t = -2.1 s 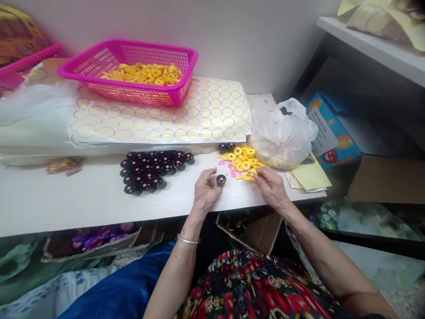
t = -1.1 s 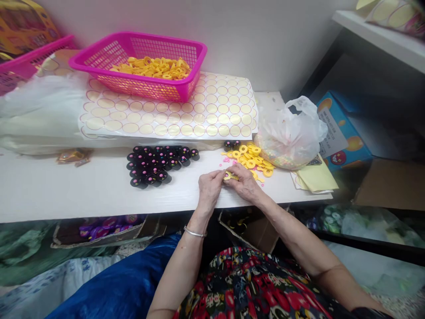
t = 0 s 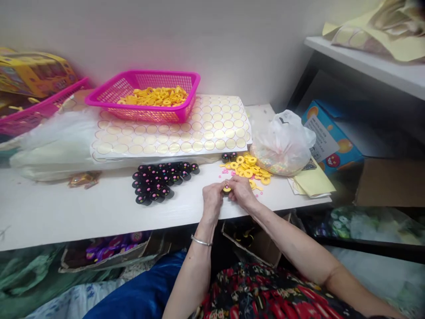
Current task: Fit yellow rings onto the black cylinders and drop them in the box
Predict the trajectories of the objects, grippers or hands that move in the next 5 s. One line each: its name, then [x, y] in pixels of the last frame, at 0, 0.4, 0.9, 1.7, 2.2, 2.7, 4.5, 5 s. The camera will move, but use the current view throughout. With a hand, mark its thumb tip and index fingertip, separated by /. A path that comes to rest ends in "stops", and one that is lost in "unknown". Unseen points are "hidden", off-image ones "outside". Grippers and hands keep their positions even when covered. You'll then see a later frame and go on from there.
black cylinder: [226, 191] [227, 190] [237, 206] [243, 216] hidden hidden hidden hidden
yellow ring with tab: [226, 189] [227, 187] [238, 203] [244, 211] hidden hidden hidden hidden
black cylinder: [195, 168] [195, 168] [195, 168] [195, 168] [194, 167] [201, 168] [222, 184] [223, 185]
left hand: [226, 181]/[225, 189] [233, 192]/[230, 186] [242, 211]/[239, 200] [249, 224]/[249, 218] [203, 173]/[197, 169] [204, 170]/[204, 172] [220, 180]/[222, 181] [220, 180]/[222, 180]
right hand: [226, 181]/[227, 186] [227, 180]/[229, 188] [252, 211]/[236, 199] [242, 225]/[235, 213] [242, 237]/[244, 231] unknown

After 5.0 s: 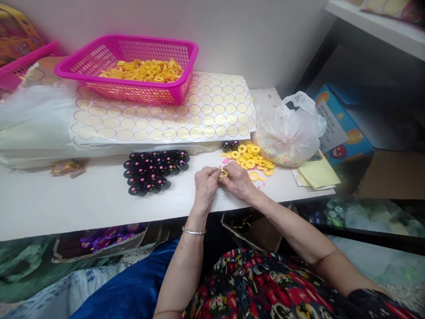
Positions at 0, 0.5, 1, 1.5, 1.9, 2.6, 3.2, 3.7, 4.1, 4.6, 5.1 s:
black cylinder: [223, 176] [224, 176] [222, 177] [221, 176] [220, 178] [220, 179] [223, 181] [224, 183] [234, 194] [249, 214] [251, 233]
yellow ring with tab: [224, 173] [224, 173] [223, 177] [222, 173] [222, 175] [221, 175] [224, 178] [224, 178] [232, 186] [246, 202] [252, 218]
left hand: [221, 171]/[223, 171] [223, 171]/[223, 170] [221, 169]/[221, 172] [217, 170]/[219, 172] [226, 181]/[219, 169] [221, 179]/[215, 167] [224, 171]/[222, 175] [224, 172]/[220, 171] [239, 193]/[228, 181] [252, 216]/[248, 199] [255, 232]/[255, 213]
right hand: [221, 176]/[224, 177] [219, 175]/[221, 173] [220, 167]/[221, 173] [220, 177]/[217, 170] [221, 180]/[220, 173] [221, 179]/[220, 177] [222, 169]/[220, 174] [224, 170]/[224, 174] [236, 181]/[238, 183] [245, 181]/[242, 194] [257, 227]/[239, 213]

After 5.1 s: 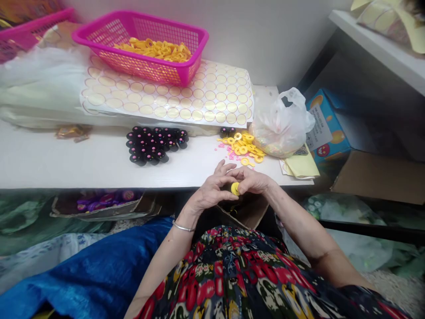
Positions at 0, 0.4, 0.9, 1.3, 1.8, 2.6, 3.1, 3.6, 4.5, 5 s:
yellow ring with tab: [245, 162] [245, 162] [245, 162] [245, 162] [245, 162] [245, 162] [245, 162] [245, 159] [217, 165] [216, 159]
left hand: [237, 199]/[239, 185] [237, 202]/[242, 186] [237, 201]/[240, 189] [235, 206]/[238, 192] [186, 145]/[182, 140] [213, 159]/[209, 151] [217, 167]/[210, 153] [219, 169]/[213, 155] [213, 160]/[214, 168] [211, 155]/[213, 158]
right hand: [239, 193]/[226, 184] [238, 200]/[224, 183] [239, 201]/[224, 184] [229, 201]/[220, 193] unknown

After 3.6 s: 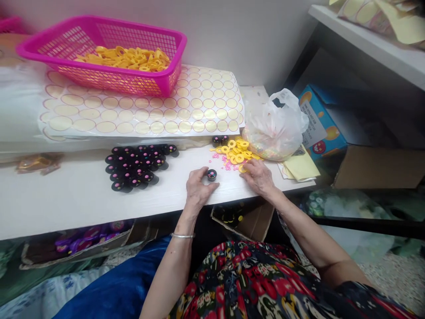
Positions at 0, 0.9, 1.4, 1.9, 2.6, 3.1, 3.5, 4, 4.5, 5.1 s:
black cylinder: [212, 175] [210, 175] [211, 177] [212, 176] [213, 177] [214, 180] [213, 180] [212, 183] [213, 180] [213, 189]
yellow ring with tab: [243, 168] [214, 182] [212, 174] [212, 173] [213, 174] [214, 177] [213, 178] [212, 179] [213, 175] [213, 184]
left hand: [217, 183]/[208, 168] [210, 179]/[211, 186] [206, 171]/[209, 173] [208, 171]/[211, 174] [210, 172]/[213, 175] [211, 169]/[214, 172] [211, 170]/[212, 174] [212, 170]/[214, 177] [211, 170]/[215, 176] [221, 189]/[217, 181]
right hand: [242, 173]/[243, 172] [213, 190]/[210, 184] [211, 179]/[212, 176] [210, 178]/[209, 175] [211, 178]/[210, 174] [213, 170]/[210, 175] [212, 171]/[210, 175] [211, 170]/[213, 176] [217, 169]/[214, 175] [223, 196]/[227, 189]

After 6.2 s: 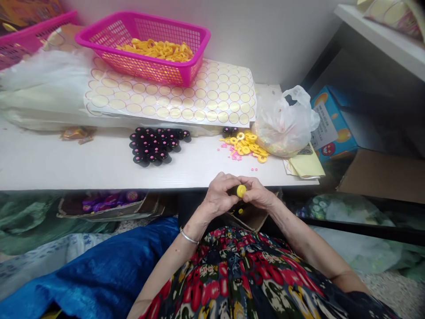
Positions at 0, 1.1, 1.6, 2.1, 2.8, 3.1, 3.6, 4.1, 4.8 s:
black cylinder: [236, 191] [232, 206] hidden hidden hidden hidden hidden hidden hidden
yellow ring with tab: [241, 191] [237, 205] hidden hidden hidden hidden hidden hidden hidden
black cylinder: hidden hidden [176, 147] [176, 147] [211, 160] stops
yellow ring with tab: hidden hidden hidden hidden [260, 154] [220, 156] [211, 157] stops
left hand: [238, 196]/[243, 187] [216, 197]/[212, 186] [174, 157]/[168, 160] [178, 152]/[172, 157] [214, 165]/[208, 157] [204, 155]/[204, 155] [210, 153]/[203, 155] stops
right hand: [242, 200]/[233, 185] [235, 215]/[226, 206] unknown

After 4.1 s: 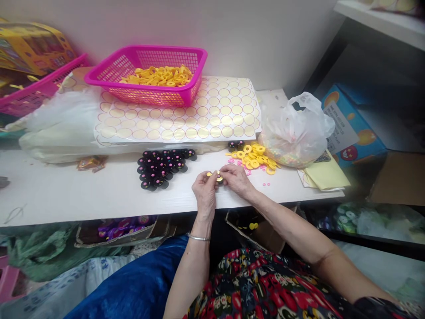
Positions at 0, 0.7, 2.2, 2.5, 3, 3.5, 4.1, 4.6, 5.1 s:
black cylinder: [219, 181] [219, 180] [240, 213] [245, 227] hidden hidden hidden hidden hidden
yellow ring with tab: [218, 177] [219, 176] [246, 214] [251, 229] hidden hidden hidden hidden hidden
black cylinder: [191, 154] [191, 154] [191, 154] [191, 154] [191, 154] [191, 152] [227, 172] stops
left hand: [217, 173]/[212, 173] [218, 170]/[212, 174] [252, 228]/[254, 215] [253, 240]/[259, 230] [204, 174]/[200, 169] [197, 154]/[191, 157] [229, 176]/[228, 174] [226, 178]/[221, 171] [219, 174]/[217, 170]
right hand: [220, 174]/[219, 176] [217, 169]/[220, 175] [250, 227]/[237, 213] [255, 246]/[237, 231] [245, 227]/[243, 223] [240, 228]/[240, 227] [265, 170]/[263, 173] [254, 165]/[256, 165] [233, 173]/[235, 173]

